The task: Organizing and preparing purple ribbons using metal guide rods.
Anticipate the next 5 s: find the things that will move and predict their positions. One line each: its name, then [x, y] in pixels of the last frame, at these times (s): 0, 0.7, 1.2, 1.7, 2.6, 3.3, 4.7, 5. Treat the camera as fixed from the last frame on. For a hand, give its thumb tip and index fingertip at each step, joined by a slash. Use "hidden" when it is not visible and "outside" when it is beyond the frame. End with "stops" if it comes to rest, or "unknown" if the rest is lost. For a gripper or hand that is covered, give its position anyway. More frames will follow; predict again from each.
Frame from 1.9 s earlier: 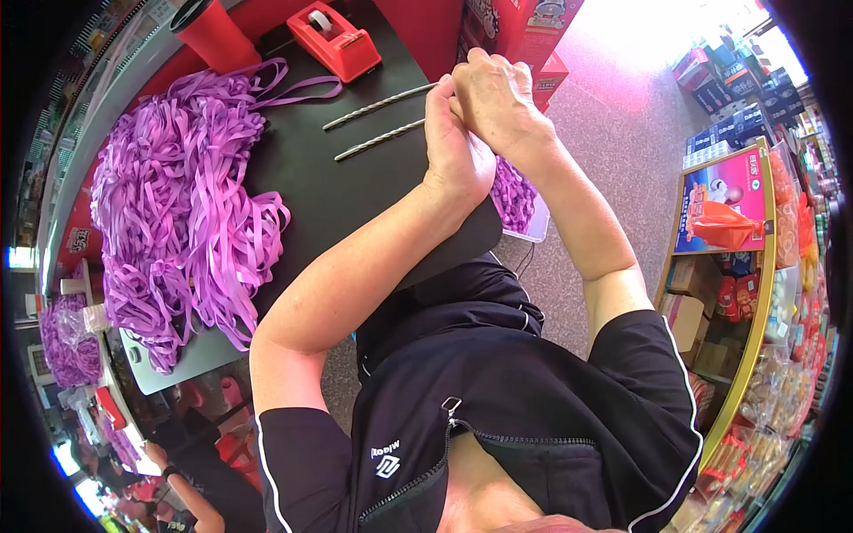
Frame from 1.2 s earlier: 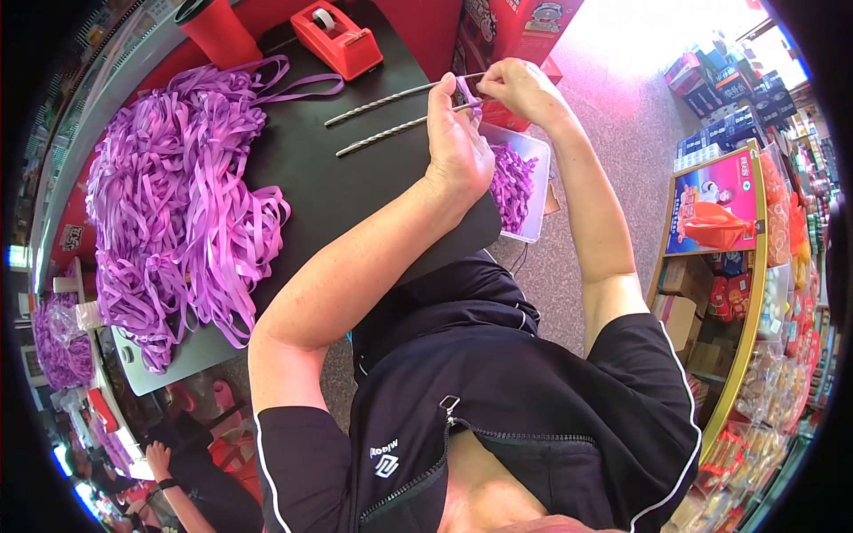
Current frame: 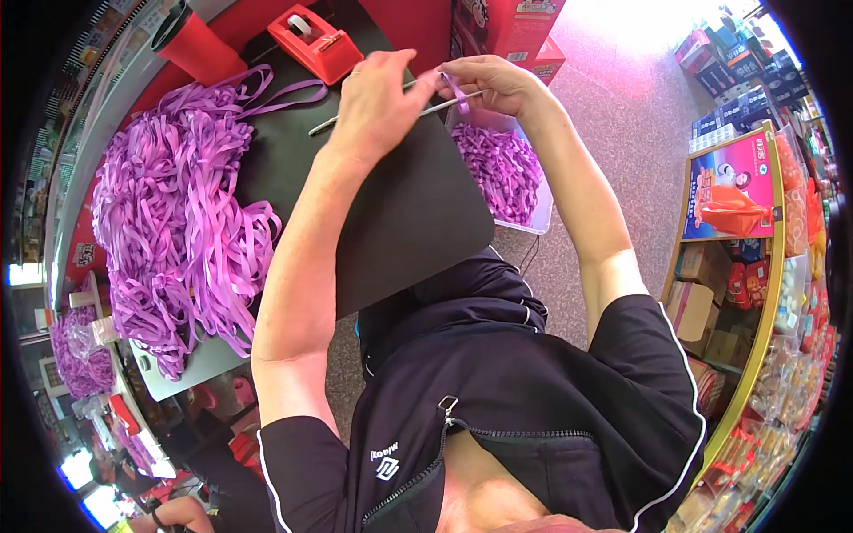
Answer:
small wound purple ribbon bundle: [456, 92] [531, 69] hidden hidden hidden hidden hidden hidden
long purple ribbon: hidden hidden hidden hidden [219, 173] [448, 96] [444, 74] [453, 76]
left hand: [436, 76]/[412, 45] [462, 110]/[434, 59] [451, 183]/[463, 133] [330, 309]/[333, 296] [325, 309]/[323, 294] [253, 269]/[246, 247] [158, 229]/[141, 196] [379, 61]/[386, 43]
right hand: [452, 60]/[440, 75] [523, 54]/[509, 64] [507, 112]/[501, 111] [394, 24]/[376, 31] [206, 157]/[214, 154] unknown

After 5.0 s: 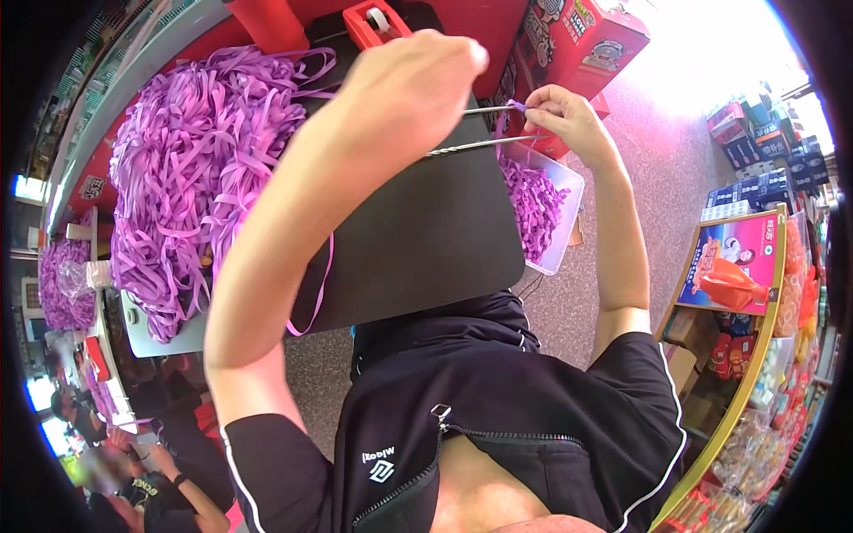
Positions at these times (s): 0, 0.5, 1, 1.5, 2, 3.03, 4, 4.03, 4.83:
long purple ribbon: [509, 111] [505, 121] [501, 124] [497, 138] [492, 142] [497, 159] [508, 194] [510, 198] [583, 153]
left hand: [456, 84]/[464, 67] [505, 105]/[498, 98] [504, 105]/[501, 99] [505, 110]/[500, 100] [504, 107]/[500, 103] [503, 105]/[500, 100] [500, 100]/[497, 95] [500, 100]/[497, 94] [508, 102]/[503, 98]
right hand: [529, 113]/[525, 107] [525, 121]/[525, 122] [499, 136]/[492, 129] [501, 166]/[499, 162] [493, 173]/[492, 169] [497, 205]/[498, 203] [521, 283]/[516, 280] [525, 288]/[520, 286] [728, 184]/[698, 151]

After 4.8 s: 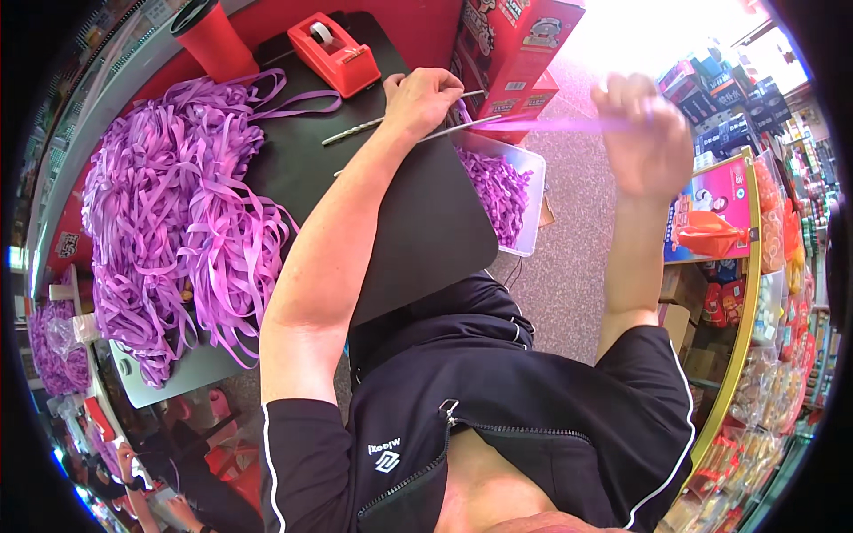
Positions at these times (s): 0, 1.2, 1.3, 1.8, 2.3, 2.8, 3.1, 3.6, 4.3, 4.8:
long purple ribbon: [540, 125] [460, 125] [457, 126] [485, 155] [496, 150] [484, 157] [486, 155] [490, 136] [466, 80] [458, 100]
left hand: [461, 93]/[456, 90] [453, 108]/[455, 93] [450, 109]/[454, 95] stops
right hand: [684, 123]/[648, 97] [452, 139]/[443, 141] [459, 154]/[451, 155] [526, 229]/[511, 224] [534, 209]/[523, 217] [513, 225]/[504, 227] [514, 228]/[506, 223] [537, 173]/[519, 169] [478, 31]/[457, 39] [456, 65]/[440, 71]

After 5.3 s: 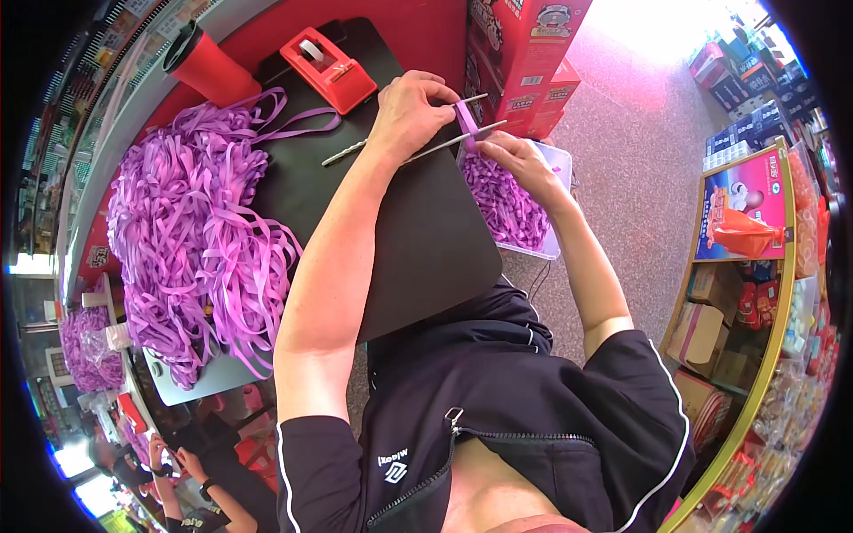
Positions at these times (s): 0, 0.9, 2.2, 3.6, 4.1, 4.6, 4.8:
loose purple ribbon loop: hidden [301, 294] [273, 262] hidden hidden hidden hidden
left hand: [447, 112]/[453, 99] [441, 78]/[456, 90] [455, 80]/[501, 74] [425, 85]/[467, 79] [421, 85]/[470, 62] stops
right hand: [486, 147]/[473, 151] [494, 112]/[478, 135] [176, 184]/[173, 170] [354, 30]/[366, 37] [364, 53]/[378, 60] stops

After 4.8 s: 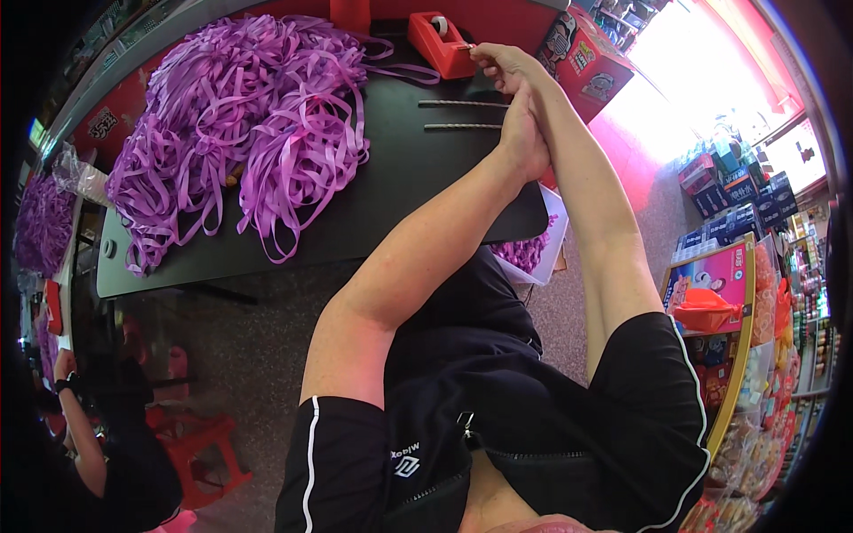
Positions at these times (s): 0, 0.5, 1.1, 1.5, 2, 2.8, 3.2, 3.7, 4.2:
piece of clear tape: [465, 47] [464, 45] [548, 105] [552, 111] [560, 115] [555, 115] [553, 112] hidden hidden
left hand: [522, 81]/[555, 82] [512, 76]/[551, 79] [545, 100]/[554, 98] [538, 108]/[543, 106] [546, 112]/[547, 110] [549, 110]/[550, 109] [541, 104]/[542, 103] [514, 80]/[527, 99] [517, 80]/[528, 99]
right hand: [470, 49]/[475, 58] [468, 56]/[470, 63] [572, 105]/[552, 99] [570, 123]/[559, 112] [584, 120]/[579, 115] [563, 116]/[554, 115] [567, 110]/[562, 111] [534, 110]/[530, 116] [529, 113]/[525, 120]

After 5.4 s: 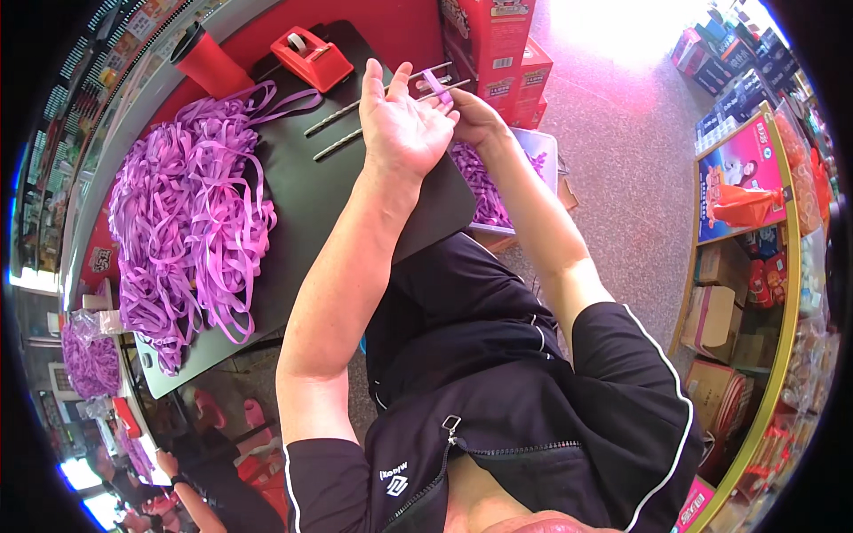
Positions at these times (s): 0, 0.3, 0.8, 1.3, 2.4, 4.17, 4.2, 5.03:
right hand: [437, 90]/[416, 93] [434, 87]/[405, 87] [438, 87]/[422, 90] [446, 76]/[450, 83] [438, 88]/[437, 93] [429, 76]/[431, 84] [428, 77]/[430, 83] [423, 67]/[419, 72]

